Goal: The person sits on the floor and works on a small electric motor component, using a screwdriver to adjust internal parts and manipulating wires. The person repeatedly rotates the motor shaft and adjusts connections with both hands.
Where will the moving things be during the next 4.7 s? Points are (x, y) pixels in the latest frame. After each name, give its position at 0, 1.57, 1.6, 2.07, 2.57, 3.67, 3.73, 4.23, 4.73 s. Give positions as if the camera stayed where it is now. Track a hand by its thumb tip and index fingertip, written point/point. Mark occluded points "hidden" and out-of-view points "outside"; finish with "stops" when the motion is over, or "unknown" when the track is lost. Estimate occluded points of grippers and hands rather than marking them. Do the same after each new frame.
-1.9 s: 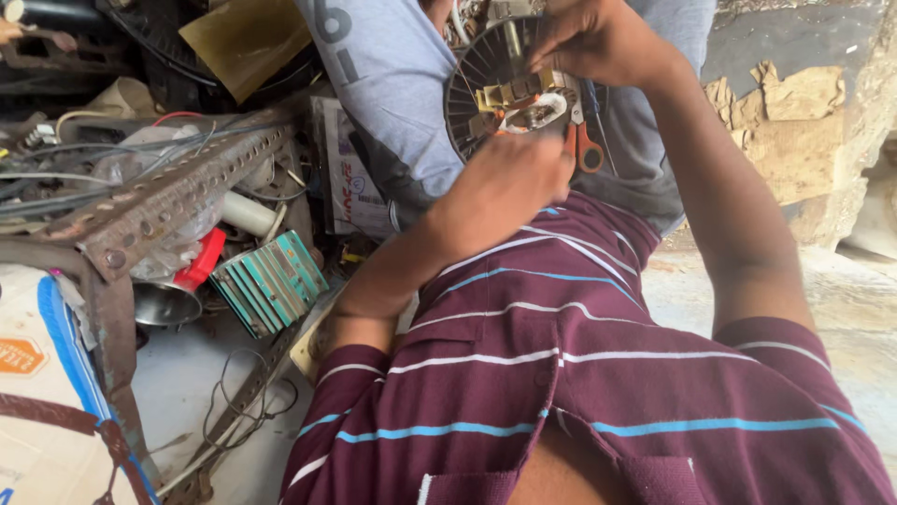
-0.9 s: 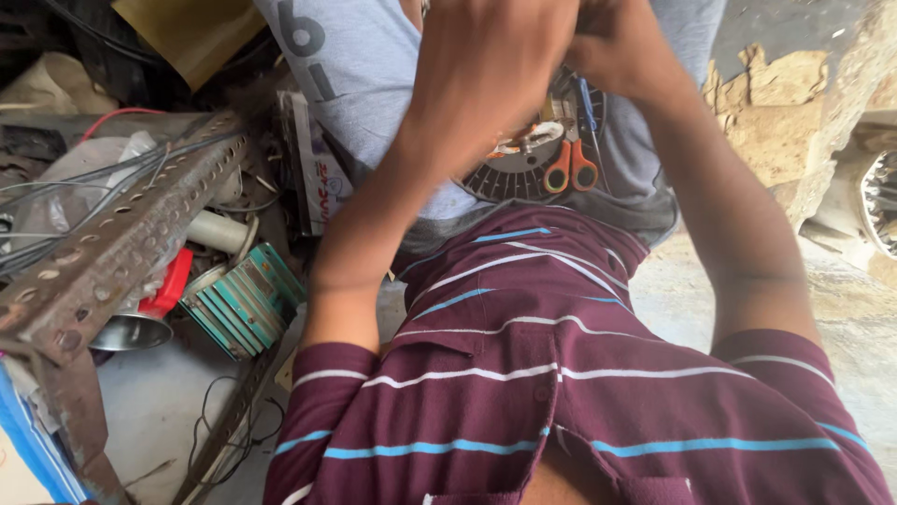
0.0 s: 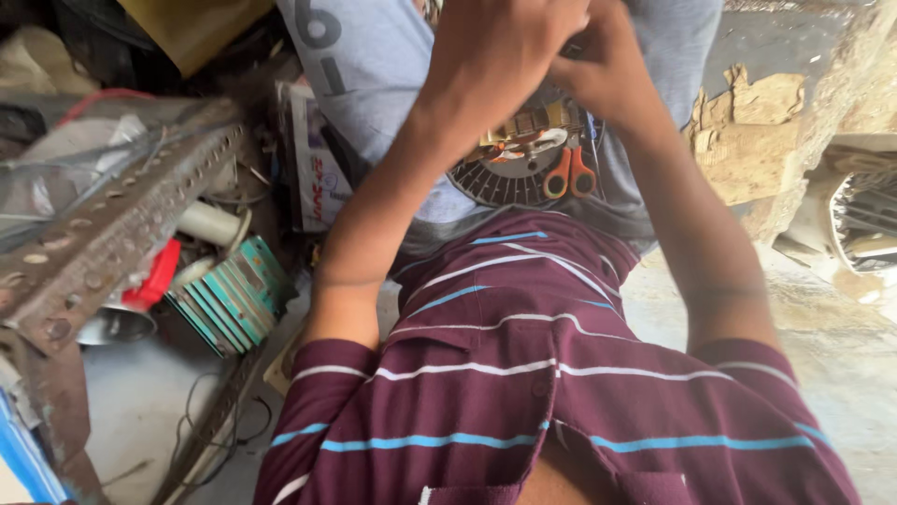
right hand: (537, 66)/(544, 34) (513, 34)/(512, 26) (514, 36)/(514, 30) (527, 131)/(520, 121) (519, 19)/outside (530, 55)/(522, 40) (532, 72)/(525, 67) (529, 198)/(532, 184) (558, 127)/(554, 118)

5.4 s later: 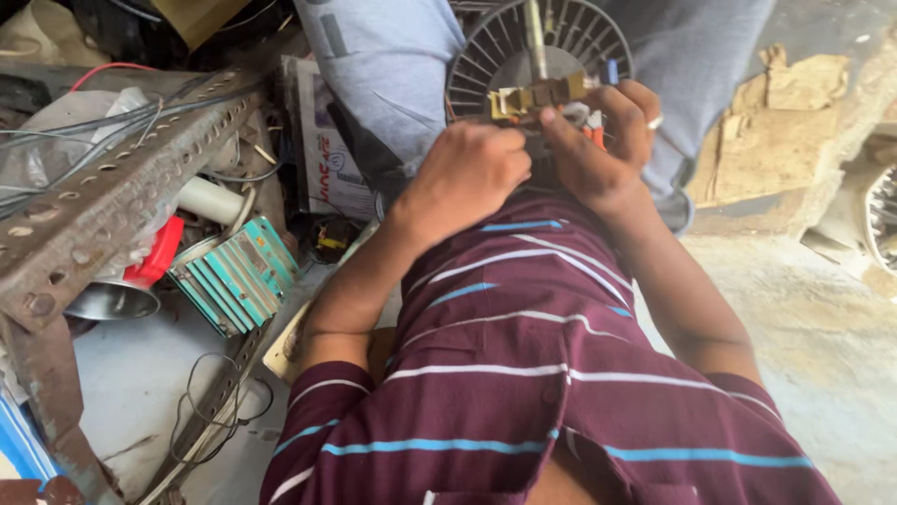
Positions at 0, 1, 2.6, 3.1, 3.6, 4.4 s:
left hand: (522, 170)/(507, 175) outside unknown
right hand: (555, 117)/(552, 115) outside outside (541, 122)/(528, 97) outside (563, 4)/outside

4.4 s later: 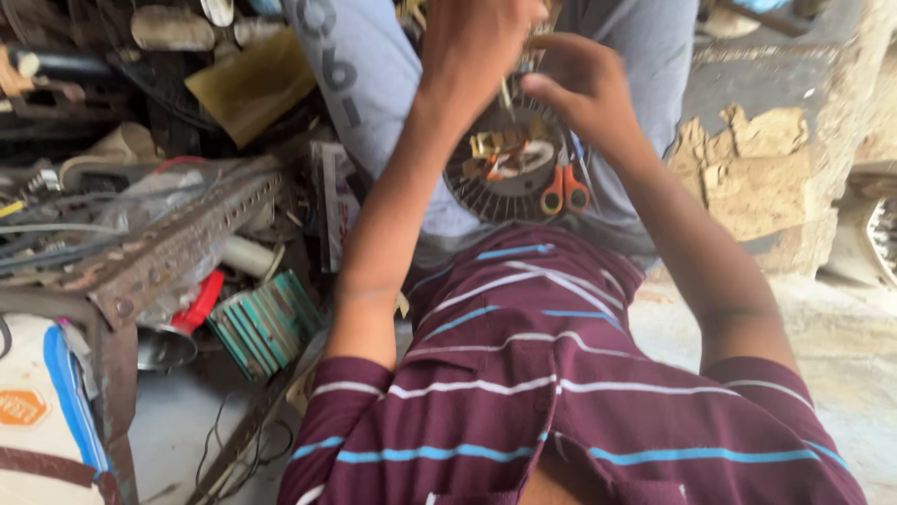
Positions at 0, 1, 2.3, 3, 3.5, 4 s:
right hand: (530, 90)/(538, 68) (526, 85)/(522, 73) (502, 98)/(503, 93) (534, 163)/(532, 159) (525, 202)/(524, 176) (526, 104)/(525, 96)

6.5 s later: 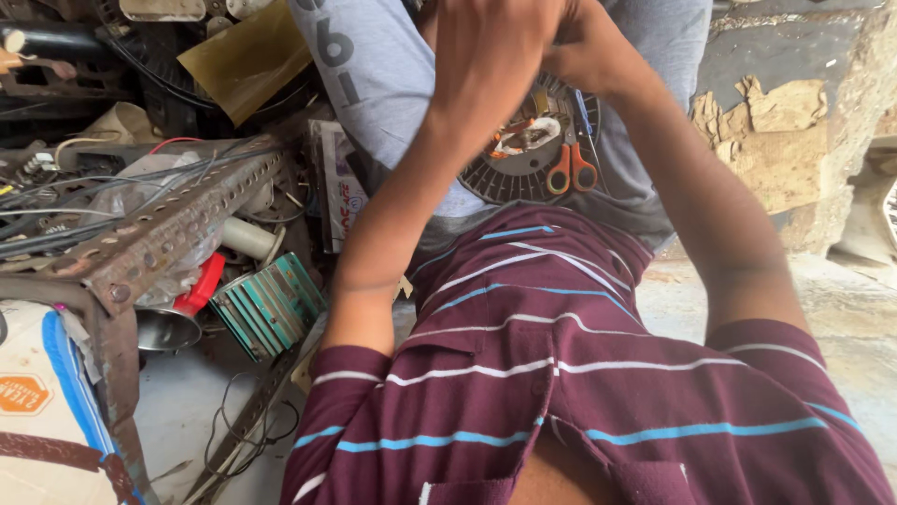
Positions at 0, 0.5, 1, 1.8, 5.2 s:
left hand: (532, 25)/(529, 33) (494, 163)/(478, 158) (533, 64)/(525, 52) (522, 37)/(504, 28) (522, 66)/(521, 63)
right hand: (521, 60)/(520, 42) (541, 152)/(530, 140) (521, 56)/(524, 41) (545, 118)/(555, 92) (526, 57)/(525, 39)

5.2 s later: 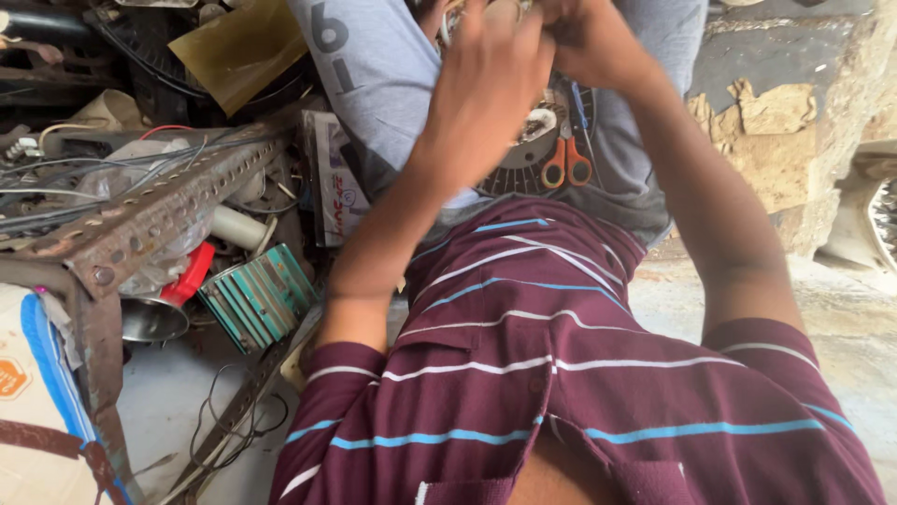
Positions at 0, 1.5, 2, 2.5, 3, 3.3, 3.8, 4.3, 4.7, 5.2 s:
thin copper wire: hidden hidden hidden hidden (456, 136) (545, 184) (535, 188) (517, 173) (537, 181) (516, 129)
left hand: (522, 61)/(521, 58) (522, 117)/(507, 112) unknown
right hand: (526, 52)/(525, 34) (532, 62)/(522, 50) (522, 168)/(515, 145) (526, 33)/(524, 28) (563, 91)/(539, 60) (567, 95)/(532, 70) (548, 110)/(537, 83) (537, 110)/(536, 87) (538, 106)/(543, 98) (532, 115)/(542, 113)

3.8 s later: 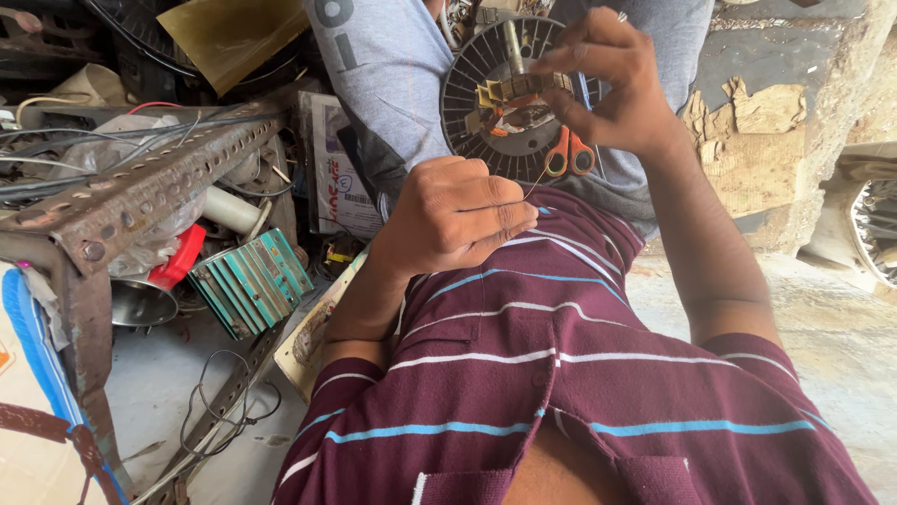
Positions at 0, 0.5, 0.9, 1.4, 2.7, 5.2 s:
thin copper wire: (537, 180) (518, 165) (537, 174) (518, 120) hidden (494, 71)
left hand: (534, 227)/(528, 215) (498, 285)/(479, 268) (499, 268)/(480, 256) (517, 162)/(502, 155) unknown
right hand: (551, 102)/(542, 73) (540, 101)/(540, 77) (540, 97)/(547, 89) (535, 106)/(545, 105) (547, 63)/(556, 58) (513, 122)/(509, 114)

